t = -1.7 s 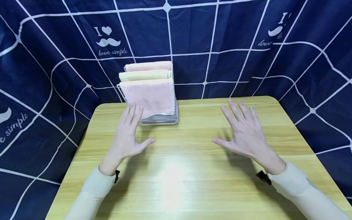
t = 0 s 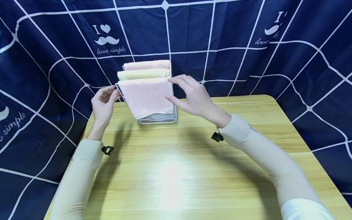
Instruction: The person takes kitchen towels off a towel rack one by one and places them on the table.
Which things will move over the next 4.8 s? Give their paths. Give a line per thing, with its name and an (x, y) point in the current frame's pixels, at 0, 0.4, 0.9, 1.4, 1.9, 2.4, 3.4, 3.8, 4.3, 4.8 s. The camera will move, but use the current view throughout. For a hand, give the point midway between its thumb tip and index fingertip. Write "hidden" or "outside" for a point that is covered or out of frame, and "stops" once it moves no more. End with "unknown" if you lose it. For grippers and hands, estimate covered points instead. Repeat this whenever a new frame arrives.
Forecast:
pink towel: (147, 97) (147, 97) (147, 97) (147, 97) (147, 97) (147, 96) (149, 93) (150, 90) (155, 86) (160, 80)
right hand: (172, 88) (163, 81) (156, 80) (151, 80) (149, 81) (149, 81) (151, 77) (154, 73) (163, 67) (174, 60)

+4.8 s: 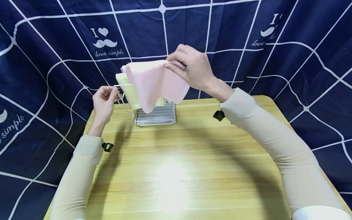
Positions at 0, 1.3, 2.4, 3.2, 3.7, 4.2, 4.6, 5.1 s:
pink towel: (157, 82) (196, 90) (201, 112) (198, 126) (197, 121) (195, 117) (194, 114) (195, 113)
right hand: (171, 62) (209, 69) (210, 99) (207, 114) (206, 108) (204, 102) (201, 99) (202, 98)

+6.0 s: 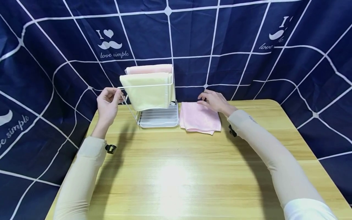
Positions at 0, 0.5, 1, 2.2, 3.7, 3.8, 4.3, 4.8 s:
right hand: (204, 100) (201, 94) (196, 80) (164, 73) (152, 77) stops

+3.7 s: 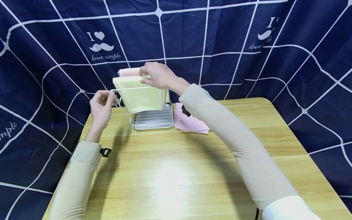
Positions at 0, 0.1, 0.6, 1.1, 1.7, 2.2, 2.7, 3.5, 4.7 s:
pale yellow towel: (141, 94) (141, 94) (142, 93) (142, 93) (142, 93) (141, 93) (139, 91) (139, 86) (144, 73)
right hand: (144, 78) (144, 78) (145, 78) (146, 78) (146, 78) (145, 77) (145, 75) (148, 67) (161, 56)

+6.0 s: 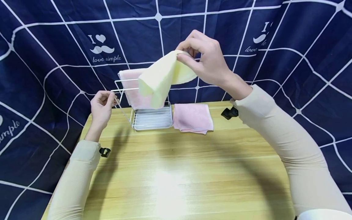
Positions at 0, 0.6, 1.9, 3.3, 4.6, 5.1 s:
pale yellow towel: (165, 76) (177, 89) (168, 135) (150, 166) (155, 153) (149, 156)
right hand: (183, 51) (194, 61) (182, 120) (159, 154) (162, 134) (156, 136)

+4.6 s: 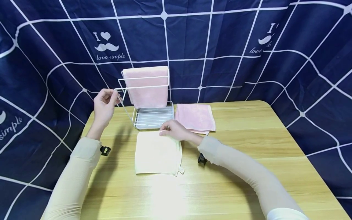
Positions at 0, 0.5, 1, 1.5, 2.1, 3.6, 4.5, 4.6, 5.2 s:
pale yellow towel: (158, 153) (152, 155) (148, 155) stops
right hand: (164, 134) (159, 136) (156, 135) (162, 122) (173, 95) (161, 68) (155, 70) stops

